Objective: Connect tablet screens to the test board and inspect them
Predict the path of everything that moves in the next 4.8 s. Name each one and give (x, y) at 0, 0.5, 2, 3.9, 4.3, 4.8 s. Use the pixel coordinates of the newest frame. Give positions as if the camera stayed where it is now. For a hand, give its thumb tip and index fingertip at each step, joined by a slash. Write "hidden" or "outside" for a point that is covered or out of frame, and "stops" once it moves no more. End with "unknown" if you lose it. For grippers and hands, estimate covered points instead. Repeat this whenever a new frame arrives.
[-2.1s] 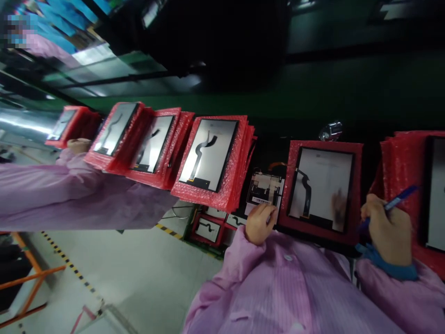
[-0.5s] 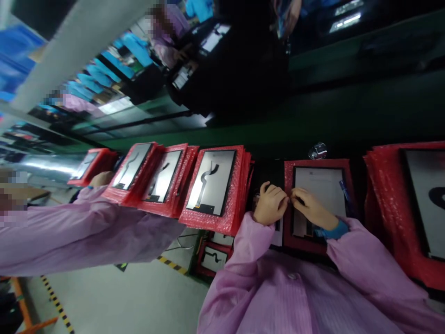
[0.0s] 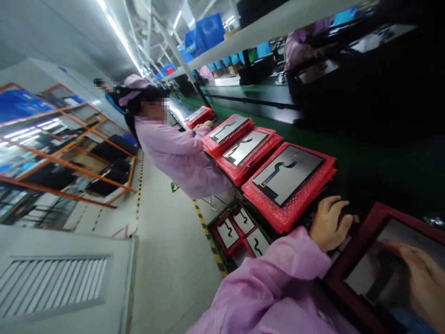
left hand: (352, 217)/(351, 206) (317, 252)/(319, 244) (310, 265)/(312, 261) unknown

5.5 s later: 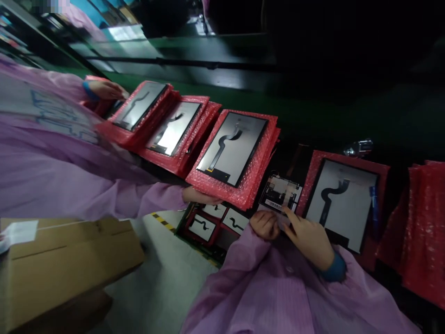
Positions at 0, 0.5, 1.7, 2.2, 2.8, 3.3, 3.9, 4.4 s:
left hand: (275, 222)/(279, 218) (278, 210)/(282, 198) (282, 209)/(284, 197) (278, 209)/(283, 198) stops
right hand: (285, 222)/(283, 208) (285, 218)/(283, 217) (285, 216)/(283, 219) (285, 215)/(282, 217) (285, 214)/(283, 212) (287, 210)/(282, 213) (290, 209)/(289, 207) (285, 209)/(284, 203)

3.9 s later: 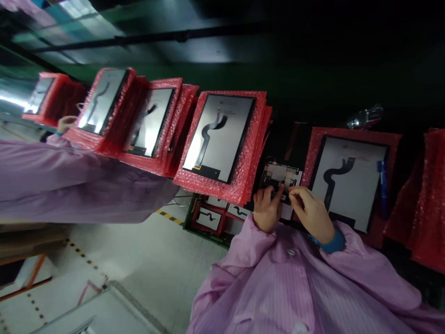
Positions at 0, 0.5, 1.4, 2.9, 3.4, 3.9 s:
right hand: (291, 197)/(289, 196) (286, 197)/(284, 191) (291, 189)/(289, 192) (293, 185)/(290, 182) (290, 191)/(287, 182) (291, 188)/(286, 184)

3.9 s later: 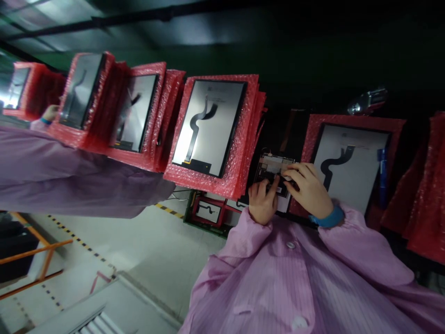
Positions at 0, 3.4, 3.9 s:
left hand: (272, 191)/(277, 178) (279, 185)/(280, 172) (278, 185)/(280, 171)
right hand: (287, 181)/(282, 177) (292, 183)/(291, 173) (289, 187)/(289, 175)

